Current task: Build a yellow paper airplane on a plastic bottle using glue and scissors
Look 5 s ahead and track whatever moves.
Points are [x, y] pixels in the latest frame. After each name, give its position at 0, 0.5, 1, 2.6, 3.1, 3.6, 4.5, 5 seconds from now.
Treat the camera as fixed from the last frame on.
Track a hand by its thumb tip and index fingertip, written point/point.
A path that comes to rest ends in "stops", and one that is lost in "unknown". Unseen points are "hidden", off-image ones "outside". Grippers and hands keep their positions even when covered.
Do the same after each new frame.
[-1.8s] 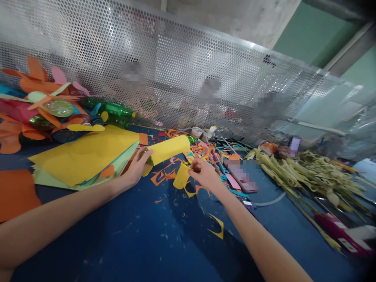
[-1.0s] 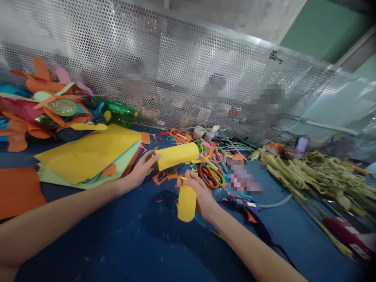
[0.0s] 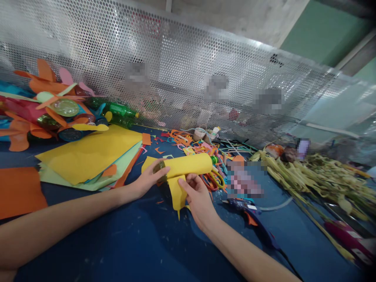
green plastic bottle wrapped in yellow paper: [186, 165] [187, 165] hidden hidden [174, 158] [175, 159] [177, 160] [178, 161]
rounded yellow paper wing: [178, 193] [179, 192] [190, 183] [186, 189] stops
dark blue hot glue gun: [251, 213] [251, 213] [251, 213] [251, 213] [251, 213] [254, 212] [262, 198] [239, 183]
right hand: [182, 180]/[189, 180] [183, 179]/[194, 182] [194, 172]/[202, 172] [183, 181]/[185, 176] [240, 204]/[245, 205] [249, 217]/[256, 216] [240, 200]/[236, 199] [220, 183]/[219, 193]

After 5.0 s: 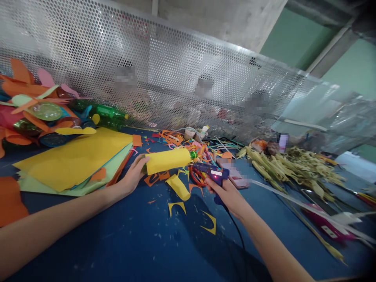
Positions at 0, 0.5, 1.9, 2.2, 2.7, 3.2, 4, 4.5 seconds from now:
dark blue hot glue gun: [215, 175] [212, 176] [211, 179] [204, 181] [203, 180] [204, 179] [206, 178] [238, 193]
right hand: [207, 178]/[207, 188] [203, 180]/[206, 193] [204, 182]/[204, 180] [199, 185]/[197, 181] [197, 185]/[199, 178] [198, 183]/[198, 177] [200, 184]/[200, 183] [231, 197]/[234, 206]

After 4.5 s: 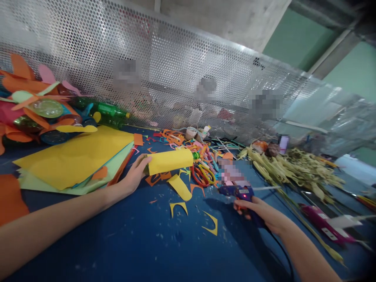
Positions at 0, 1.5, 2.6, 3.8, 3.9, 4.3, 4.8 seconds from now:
rounded yellow paper wing: [180, 187] [177, 189] [193, 173] [194, 172] [194, 172] [194, 169] [192, 162]
right hand: [233, 198]/[236, 207] [180, 179]/[181, 176] [196, 160]/[196, 161] [197, 160]/[197, 162] [196, 160]/[196, 162] [194, 162]/[197, 161] [200, 158]/[203, 157]

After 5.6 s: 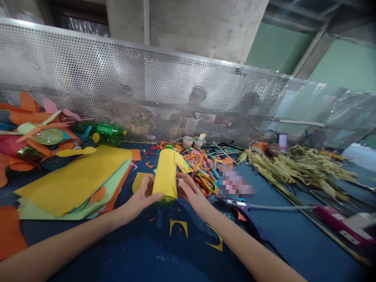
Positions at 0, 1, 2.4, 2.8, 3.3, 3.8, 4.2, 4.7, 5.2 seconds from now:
green plastic bottle wrapped in yellow paper: [166, 174] [163, 178] [172, 179] [171, 177] [171, 174] [171, 176] [171, 176] [170, 175] [168, 173]
rounded yellow paper wing: [183, 164] hidden [155, 162] [153, 164] [152, 161] [153, 161] [152, 161] [151, 163] [149, 164]
dark blue hot glue gun: [241, 209] [241, 209] [241, 209] [241, 209] [241, 209] [237, 208] [240, 207] [245, 206] [194, 196]
left hand: [161, 193]/[157, 181] [146, 166]/[141, 156] [151, 186]/[154, 169] [154, 187]/[157, 169] [154, 183]/[154, 167] [154, 186]/[154, 166] [155, 186]/[155, 166] [155, 185]/[156, 168] [154, 182]/[153, 168]
right hand: [180, 179]/[176, 176] [177, 200]/[175, 172] [197, 166]/[189, 169] [212, 181]/[210, 180] [235, 200]/[237, 197] [238, 215]/[245, 215] [235, 210]/[247, 223] [238, 212]/[237, 209] [192, 203]/[194, 203]

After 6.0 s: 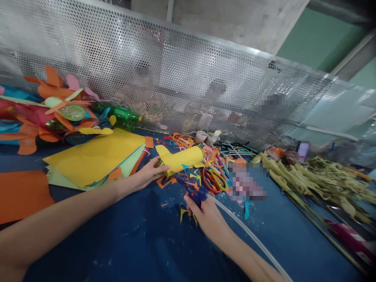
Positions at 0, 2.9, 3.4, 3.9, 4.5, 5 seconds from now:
green plastic bottle wrapped in yellow paper: [183, 160] [183, 161] [183, 161] [177, 149] [164, 135] [157, 135]
rounded yellow paper wing: [163, 152] [163, 151] [163, 151] [158, 142] [143, 134] [136, 133]
dark blue hot glue gun: [194, 190] [206, 185] [257, 208] [255, 209] stops
left hand: [170, 167]/[167, 158] [170, 168]/[167, 158] [169, 166]/[167, 158] [164, 154]/[163, 149] [151, 141]/[152, 140] [148, 141]/[148, 139]
right hand: [188, 196]/[187, 207] [198, 190]/[198, 200] [250, 208]/[252, 217] unknown

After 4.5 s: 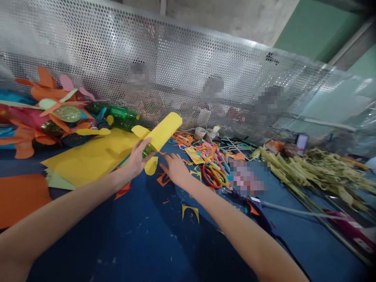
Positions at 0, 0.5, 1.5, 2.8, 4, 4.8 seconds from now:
green plastic bottle wrapped in yellow paper: [162, 133] [155, 133] [187, 162] [188, 163] stops
rounded yellow paper wing: [141, 132] [134, 132] [169, 150] stops
rounded yellow paper wing: [151, 165] [152, 164] [183, 190] [186, 189] [186, 193] [186, 194]
left hand: [150, 140]/[151, 139] [147, 139]/[146, 138] [173, 169]/[171, 156] [174, 171]/[173, 158] [177, 179]/[176, 160] [176, 181]/[175, 159]
right hand: [161, 164]/[162, 158] [162, 160]/[162, 158] [183, 176]/[184, 177] [185, 174]/[186, 177] [181, 179]/[180, 180] [183, 178]/[180, 181]

